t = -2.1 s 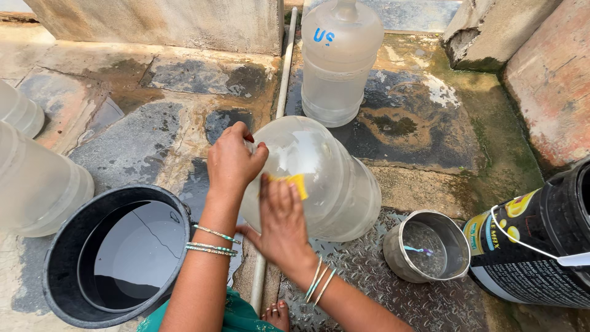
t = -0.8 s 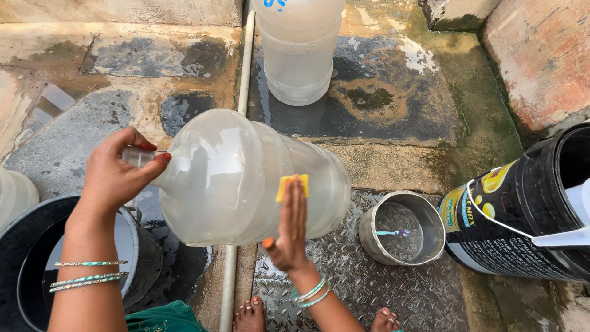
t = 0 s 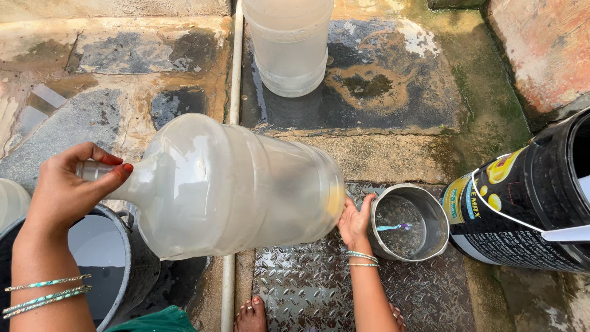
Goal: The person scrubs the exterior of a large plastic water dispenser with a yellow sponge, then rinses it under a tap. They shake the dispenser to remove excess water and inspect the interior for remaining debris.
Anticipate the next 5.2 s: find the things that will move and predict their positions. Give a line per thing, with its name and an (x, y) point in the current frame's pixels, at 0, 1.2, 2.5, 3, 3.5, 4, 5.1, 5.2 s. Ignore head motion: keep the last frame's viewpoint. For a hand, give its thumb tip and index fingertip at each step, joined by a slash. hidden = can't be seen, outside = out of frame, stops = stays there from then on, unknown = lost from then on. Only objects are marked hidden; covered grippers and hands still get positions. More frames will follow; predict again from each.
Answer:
large clear plastic water jug: (235, 187) (243, 201) (224, 179) (224, 181) (224, 179) (227, 185) (257, 218) (270, 220)
yellow sponge: (334, 201) (339, 209) hidden hidden (319, 171) (316, 151) (333, 199) (346, 190)
left hand: (126, 171)/(113, 171) (120, 185)/(117, 185) (276, 155)/(267, 139) (276, 154)/(268, 140) (276, 156)/(267, 142) (281, 162)/(271, 145) (308, 193)/(301, 172) (315, 205)/(312, 186)
right hand: (374, 198)/(335, 191) (345, 201)/(341, 199) (322, 195)/(294, 192) (337, 206)/(306, 197) (337, 176)/(310, 169) (351, 146)/(316, 145) (300, 228)/(322, 194) (317, 215)/(336, 183)

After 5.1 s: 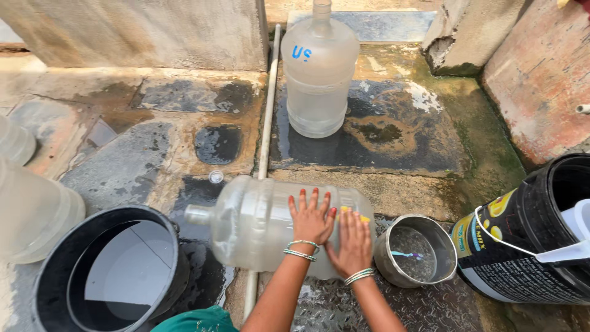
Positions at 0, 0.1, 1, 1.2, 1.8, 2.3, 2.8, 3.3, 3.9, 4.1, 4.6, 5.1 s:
large clear plastic water jug: (288, 228) (299, 230) (307, 229) (308, 233) (306, 228) (316, 226) (321, 227) (326, 227) (328, 222) (324, 224) stops
yellow sponge: (355, 215) (366, 208) (343, 179) (271, 191) (408, 244) (415, 221) (422, 198) (368, 201) (313, 208) (389, 211) (375, 216) (407, 203)
left hand: (334, 208)/(328, 191) (340, 218)/(336, 203) (250, 206)/(243, 195) (250, 206)/(245, 194) (247, 205)/(242, 194) (258, 203)/(252, 192) (267, 206)/(258, 193) (271, 206)/(265, 193) (268, 205)/(264, 193) (268, 203)/(266, 189) (259, 203)/(256, 192) (264, 216)/(244, 204)
right hand: (325, 239)/(346, 210) (340, 228)/(357, 201) (326, 171)/(348, 185) (254, 197)/(263, 185) (402, 243)/(409, 239) (413, 265)/(415, 255) (417, 201)/(421, 194) (351, 208)/(372, 187) (296, 233)/(310, 200) (366, 219)/(393, 199) (354, 228)/(377, 205) (385, 200)/(410, 205)

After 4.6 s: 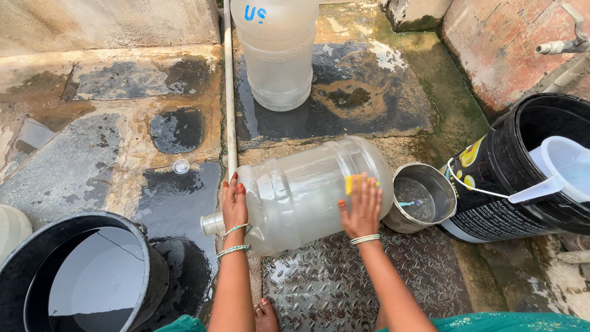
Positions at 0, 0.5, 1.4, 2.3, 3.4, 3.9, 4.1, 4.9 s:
large clear plastic water jug: (306, 196) (306, 199) (302, 196) (299, 202) (304, 201) (303, 198) (303, 193) (307, 209)
yellow sponge: (358, 184) (385, 169) (318, 185) (337, 161) (339, 183) (383, 184) (366, 185) (294, 190)
left hand: (240, 186)/(235, 175) (246, 198)/(224, 189) (236, 188)/(227, 179) (234, 188)/(230, 180) (234, 182)/(234, 175) (231, 181)/(228, 173) (227, 197)/(217, 186) (235, 195)/(225, 186)
right hand: (339, 198)/(358, 173) (365, 167)/(388, 171) (285, 210)/(309, 177) (319, 169)/(331, 154) (311, 197)/(337, 175) (356, 202)/(388, 183) (371, 192)/(380, 191) (278, 226)/(290, 188)

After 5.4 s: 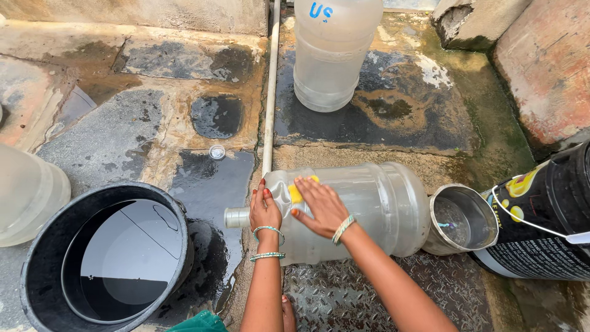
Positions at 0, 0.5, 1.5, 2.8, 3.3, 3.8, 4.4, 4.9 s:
yellow sponge: (301, 189) (286, 196) (388, 213) (295, 203) (312, 226) (315, 229) (282, 172) (293, 192)
left hand: (265, 191)/(262, 180) (255, 184)/(260, 182) (264, 180)/(256, 177) (275, 192)/(271, 177) (278, 186)/(273, 174) (277, 188)/(275, 176) (257, 185)/(271, 176) (240, 185)/(270, 175)
right hand: (291, 214)/(297, 182) (281, 224)/(278, 197) (349, 230)/(378, 206) (288, 231)/(295, 199) (283, 266)/(298, 227) (297, 273)/(304, 232) (275, 191)/(277, 173) (279, 220)/(289, 191)

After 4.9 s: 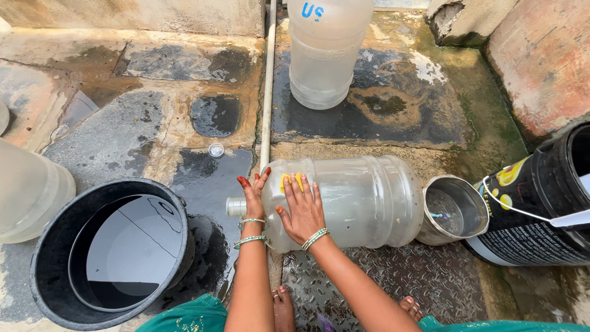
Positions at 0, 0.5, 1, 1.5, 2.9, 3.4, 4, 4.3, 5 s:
large clear plastic water jug: (338, 203) (334, 201) (328, 200) (328, 198) (336, 205) (340, 202) (339, 200) (332, 196) (333, 190)
yellow sponge: (291, 183) (405, 197) (375, 203) (415, 199) (307, 162) (341, 188) (305, 213) (399, 187) (424, 200)
left hand: (240, 178)/(270, 169) (287, 183)/(266, 167) (278, 181)/(259, 168) (264, 195)/(249, 186) (268, 185)/(254, 181) (272, 179)/(260, 178) (269, 175)/(257, 174) (267, 172)/(255, 171) (254, 183)/(251, 173)
right hand: (279, 211)/(288, 182) (377, 212)/(403, 193) (354, 221)/(375, 198) (392, 198)/(405, 204) (286, 166)/(287, 161) (322, 209)/(333, 181) (294, 242)/(296, 212) (383, 199)/(407, 182) (408, 200)/(414, 198)

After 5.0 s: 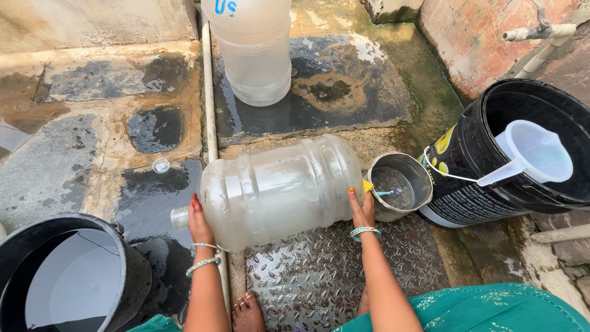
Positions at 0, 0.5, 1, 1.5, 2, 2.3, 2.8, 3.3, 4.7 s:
large clear plastic water jug: (278, 192) (277, 208) (285, 209) (292, 204) (294, 204) (282, 204) (288, 220) (287, 215) (281, 211)
yellow sponge: (367, 186) (318, 180) (314, 171) (281, 169) (246, 232) (352, 179) (364, 174) (281, 180) (328, 156)
left hand: (194, 200)/(195, 190) (219, 199)/(203, 186) (225, 197)/(216, 182) (229, 195)/(221, 179) (226, 195)/(217, 179) (222, 191)/(208, 186) (230, 202)/(202, 200) (226, 194)/(205, 192) (223, 184)/(213, 177)
right hand: (351, 189)/(360, 185) (284, 194)/(314, 170) (296, 187)/(315, 165) (263, 185)/(277, 166) (243, 261)/(234, 232) (341, 197)/(357, 177) (343, 180)/(367, 173) (265, 199)/(279, 177) (323, 165)/(329, 153)

